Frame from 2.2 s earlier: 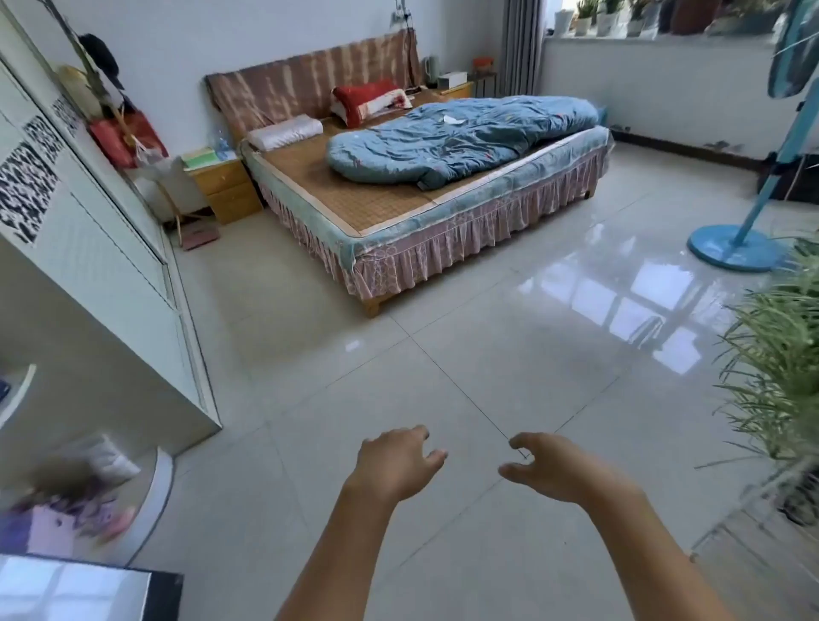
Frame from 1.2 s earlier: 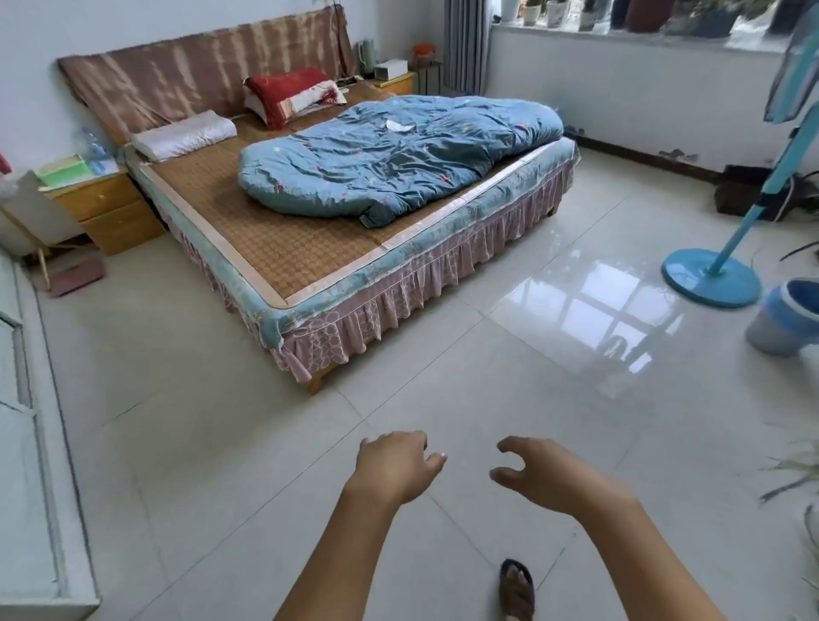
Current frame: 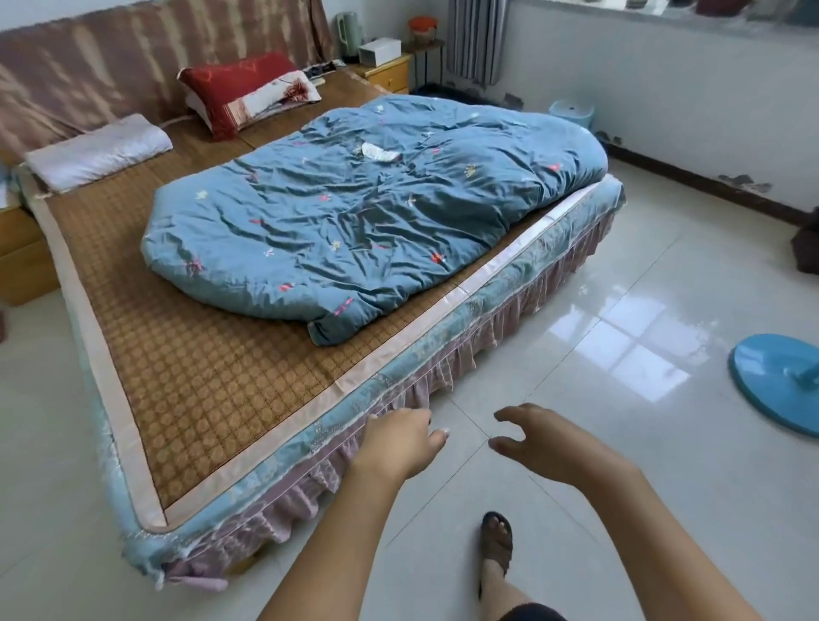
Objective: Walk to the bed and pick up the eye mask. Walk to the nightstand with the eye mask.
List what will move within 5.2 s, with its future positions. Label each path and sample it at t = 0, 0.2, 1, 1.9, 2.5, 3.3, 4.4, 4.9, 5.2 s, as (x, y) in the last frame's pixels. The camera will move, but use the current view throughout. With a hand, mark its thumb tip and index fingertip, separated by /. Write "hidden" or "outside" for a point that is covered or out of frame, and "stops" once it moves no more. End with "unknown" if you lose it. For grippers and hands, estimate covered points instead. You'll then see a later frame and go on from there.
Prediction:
floral eye mask: (379, 152) (379, 152) (379, 152) (379, 152) (381, 155) (416, 118) (607, 74) (655, 59) (654, 39)
left hand: (444, 426)/(421, 435) (464, 337)/(446, 350) (440, 172)/(429, 185) (402, 156)/(392, 154) (395, 182)/(383, 175) (404, 128)/(410, 134) (600, 76)/(602, 79) (648, 56)/(649, 60) (646, 41)/(647, 44)
right hand: (488, 435)/(492, 409) (501, 338)/(502, 325) (471, 170)/(471, 173) (423, 135)/(418, 136) (376, 155)/(382, 154) (415, 122)/(423, 120) (643, 87)/(641, 90) (685, 71)/(681, 76) (685, 51)/(682, 56)

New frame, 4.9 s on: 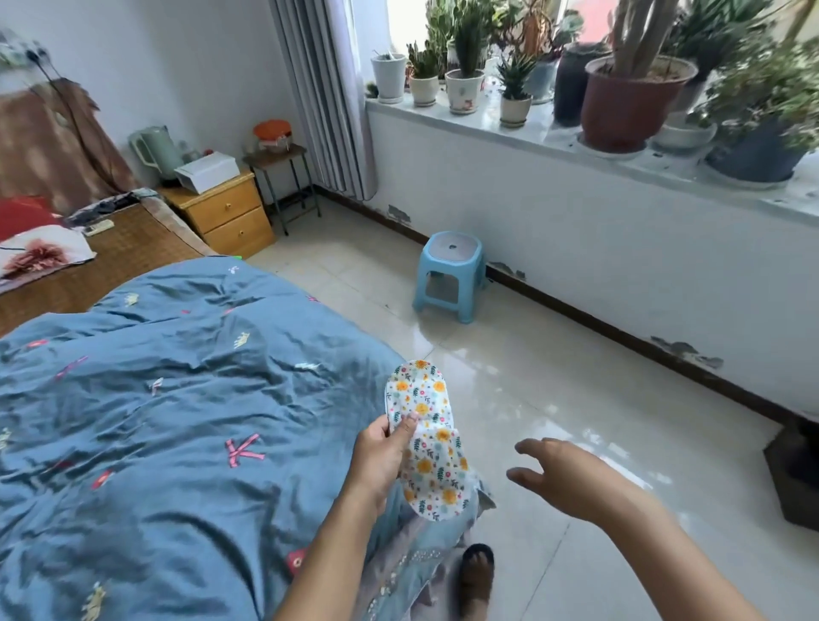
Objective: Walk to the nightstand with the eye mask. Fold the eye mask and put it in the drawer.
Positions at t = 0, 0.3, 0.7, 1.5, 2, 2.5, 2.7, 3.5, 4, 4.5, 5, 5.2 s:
floral eye mask: (426, 439) (456, 319) (456, 245) (361, 179) (304, 154) (258, 132) (237, 127) (186, 120) (181, 128) (182, 148) (189, 155) (194, 161)
left hand: (418, 412)/(423, 415) (447, 310)/(452, 314) (448, 237)/(452, 239) (353, 171)/(359, 177) (295, 145)/(298, 146) (251, 124)/(254, 127) (230, 121)/(233, 123) (180, 116)/(184, 116) (173, 124)/(168, 129) (177, 146)/(176, 146) (179, 153)/(179, 153) (178, 166)/(178, 171)
right hand: (507, 458)/(512, 434) (526, 339)/(527, 330) (514, 244)/(513, 243) (391, 172)/(387, 175) (330, 140)/(329, 144) (279, 120)/(279, 125) (257, 119)/(257, 124) (198, 111)/(199, 117) (179, 122)/(175, 120) (184, 142)/(183, 141) (189, 152)/(191, 151) (195, 158)/(196, 157)

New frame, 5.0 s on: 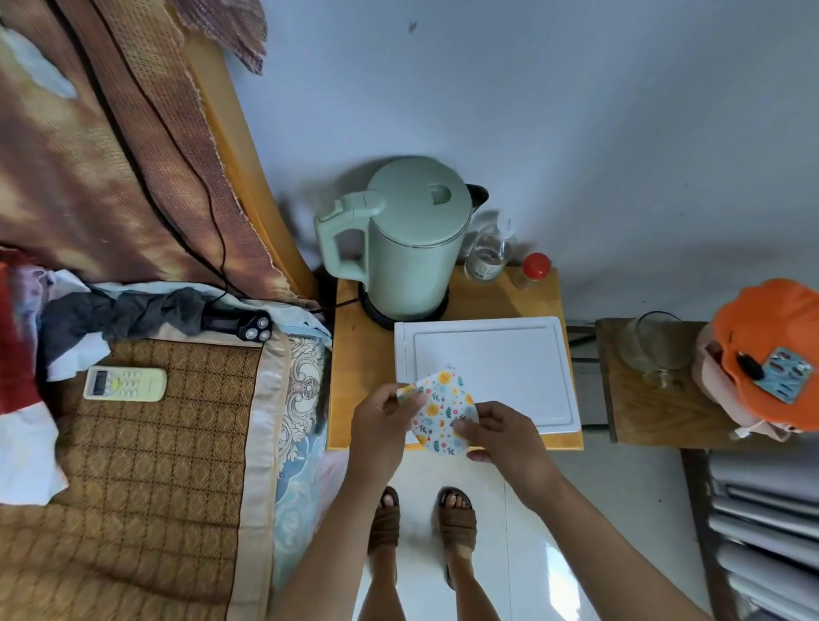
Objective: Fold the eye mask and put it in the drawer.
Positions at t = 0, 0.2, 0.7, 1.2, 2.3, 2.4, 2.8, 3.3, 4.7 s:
floral eye mask: (442, 411) (451, 395) (443, 387) (443, 387) (443, 387) (443, 387) (429, 391) (344, 398) hidden
clear plastic storage box drawer: hidden hidden hidden (395, 384) (349, 390) (346, 388) (346, 388) (346, 388) (392, 381)
left hand: (419, 389)/(416, 387) (391, 385)/(387, 379) (425, 383)/(416, 376) (428, 383)/(406, 370) (331, 381)/(293, 367) (362, 373)/(341, 359) (426, 382)/(402, 373) (338, 383)/(322, 384) (370, 361)/(399, 367)
right hand: (452, 422)/(459, 415) (458, 404)/(465, 403) (456, 414)/(475, 378) (456, 435)/(473, 374) (452, 442)/(458, 380) (452, 442)/(461, 379) (450, 446)/(450, 383) (448, 455)/(451, 383) (449, 445)/(445, 381)

